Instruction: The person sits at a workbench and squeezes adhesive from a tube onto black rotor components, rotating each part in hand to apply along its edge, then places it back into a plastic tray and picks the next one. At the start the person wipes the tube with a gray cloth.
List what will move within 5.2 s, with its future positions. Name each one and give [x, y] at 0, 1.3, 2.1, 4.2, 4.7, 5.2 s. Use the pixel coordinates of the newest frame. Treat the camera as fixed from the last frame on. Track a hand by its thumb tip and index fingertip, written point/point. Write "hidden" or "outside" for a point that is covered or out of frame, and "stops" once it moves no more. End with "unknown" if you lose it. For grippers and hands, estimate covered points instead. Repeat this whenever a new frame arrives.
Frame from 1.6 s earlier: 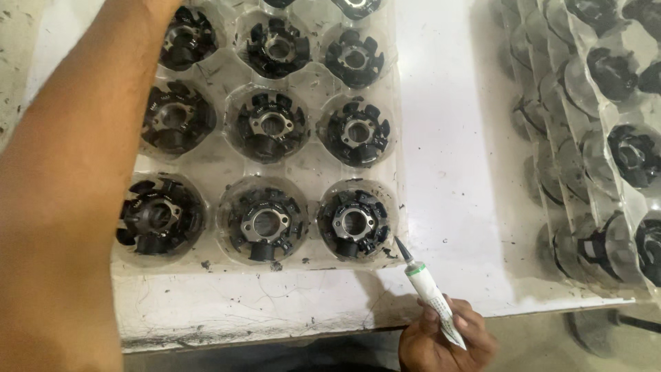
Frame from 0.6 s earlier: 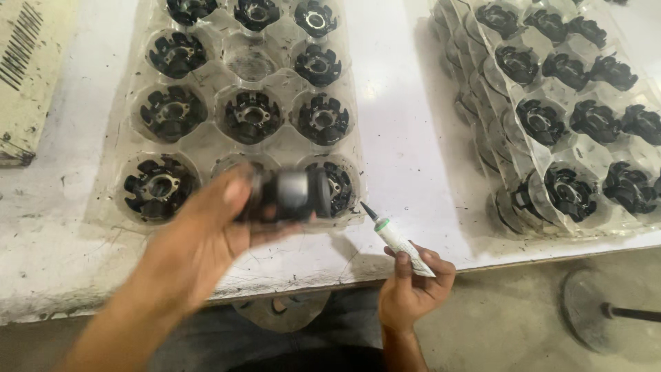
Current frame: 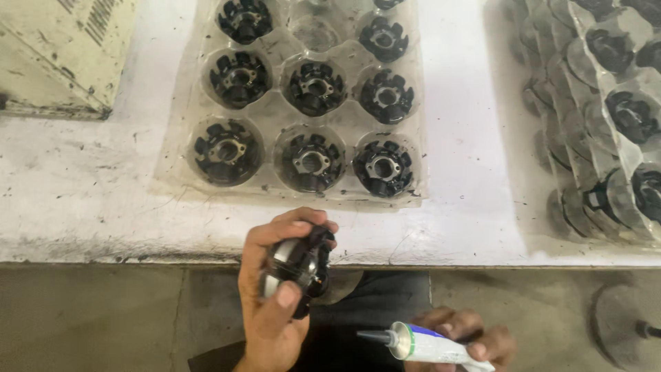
white adhesive tube with black nozzle: [426, 345] [415, 342] [425, 339] [459, 239] [453, 251] [449, 244]
black rotor with metal center ring: [297, 269] [326, 289] [319, 281] hidden [318, 31] [318, 31]
left hand: [290, 290]/[300, 223] [331, 301]/[350, 258] [269, 284]/[306, 241] unknown
right hand: [456, 363]/[474, 347] [421, 356]/[457, 365] [435, 342]/[465, 345] [467, 251]/[493, 264] [463, 262]/[487, 274] [453, 254]/[479, 267]

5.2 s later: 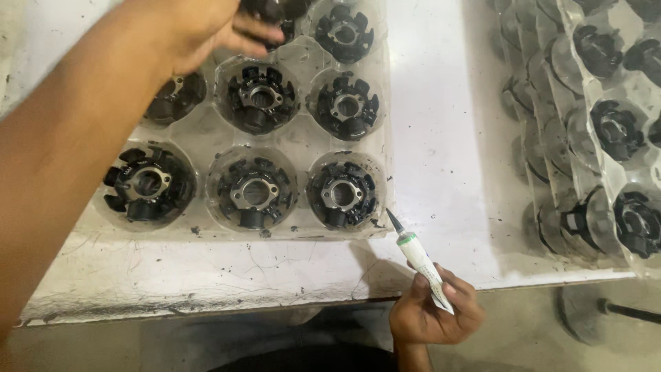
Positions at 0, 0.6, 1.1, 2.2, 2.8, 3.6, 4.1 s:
white adhesive tube with black nozzle: [420, 262] [414, 290] outside outside [385, 366] [374, 367] [368, 366]
black rotor with metal center ring: [271, 12] [221, 296] outside [248, 355] [250, 334] [267, 321] [268, 317]
left hand: outside [144, 314]/[224, 236] outside/[250, 330] outside/[265, 324] [187, 335]/[234, 277] [215, 311]/[262, 273] [215, 306]/[262, 270]
right hand: [425, 274]/[451, 288] [420, 311]/[450, 308] outside outside outside outside outside

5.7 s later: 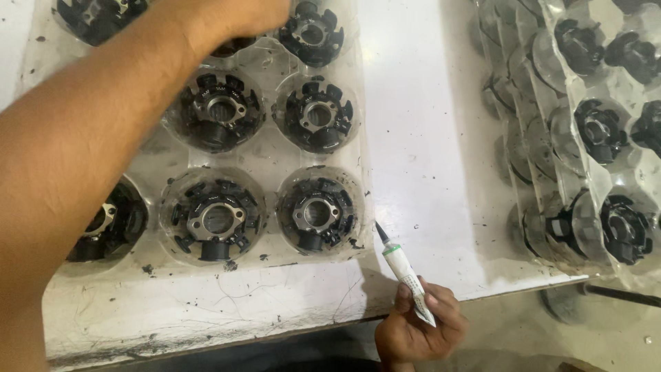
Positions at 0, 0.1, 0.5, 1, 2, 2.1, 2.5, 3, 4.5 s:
white adhesive tube with black nozzle: [405, 274] [403, 270] [401, 264] [444, 296] outside outside outside outside outside
black rotor with metal center ring: [311, 34] [311, 34] [333, 29] outside outside outside outside outside [260, 349]
right hand: [407, 285]/[433, 297] [405, 282]/[430, 294] [403, 273]/[428, 283] [452, 315]/[469, 309] outside outside outside outside outside

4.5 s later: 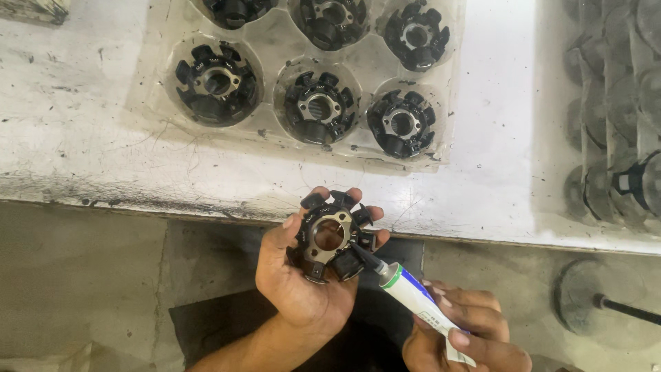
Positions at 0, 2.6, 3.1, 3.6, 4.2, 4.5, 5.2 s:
white adhesive tube with black nozzle: [415, 299] [451, 215] [457, 205] [420, 264] [411, 301] [414, 302] [420, 306]
black rotor with metal center ring: [329, 236] outside stops
black rotor with metal center ring: hidden hidden [434, 135] [336, 212] [349, 250] [349, 243] [345, 240]
right hand: [417, 306]/[466, 324] [448, 225]/[475, 240] [455, 218]/[483, 232] [434, 273]/[458, 275] [407, 310]/[455, 326] [415, 309]/[461, 330] [422, 313]/[472, 332]

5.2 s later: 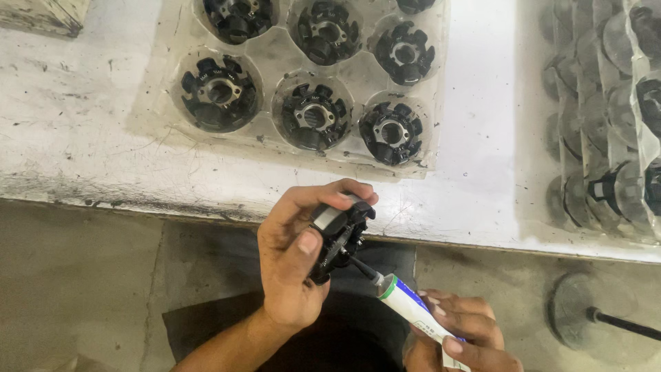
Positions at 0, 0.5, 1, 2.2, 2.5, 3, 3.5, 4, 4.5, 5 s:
white adhesive tube with black nozzle: [410, 307] [421, 294] [417, 297] [498, 272] [453, 225] [422, 264] [412, 267] [396, 256] [422, 226] [451, 214]
black rotor with metal center ring: [337, 238] [330, 230] [334, 235] [348, 147] [375, 68] outside outside stops
clear plastic tray of rotors: [315, 57] [315, 57] [315, 57] [315, 57] [315, 57] [315, 57] [315, 57] outside [300, 30] [337, 55]
left hand: [311, 232]/[342, 203] [282, 216]/[323, 182] [298, 220]/[333, 190] [303, 93]/[360, 95] unknown
right hand: [412, 315]/[460, 331] [425, 294]/[469, 308] [417, 304]/[463, 320] [500, 285]/[531, 291] [456, 236]/[481, 249] [442, 281]/[442, 271] [435, 291]/[421, 279] [418, 287]/[412, 268] [417, 235]/[440, 245] [451, 226]/[473, 234]

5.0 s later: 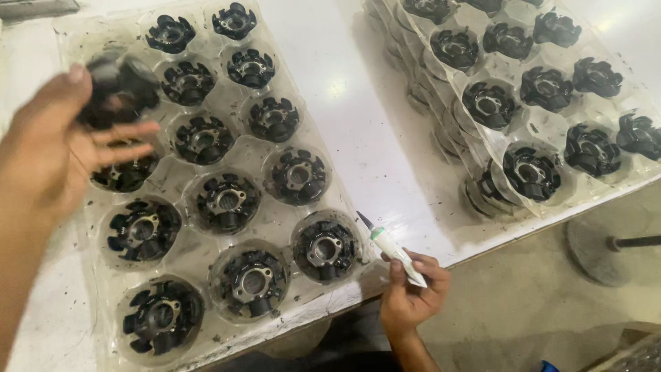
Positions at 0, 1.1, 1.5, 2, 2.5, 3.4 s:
white adhesive tube with black nozzle: [393, 251] outside outside outside outside outside
black rotor with metal center ring: [117, 91] outside outside outside outside [259, 363]
left hand: [81, 79]/[106, 85] outside outside/[253, 360] outside/[252, 348] outside/[229, 337] [213, 358]/[247, 318]
right hand: [398, 262]/[419, 262] outside outside outside outside outside

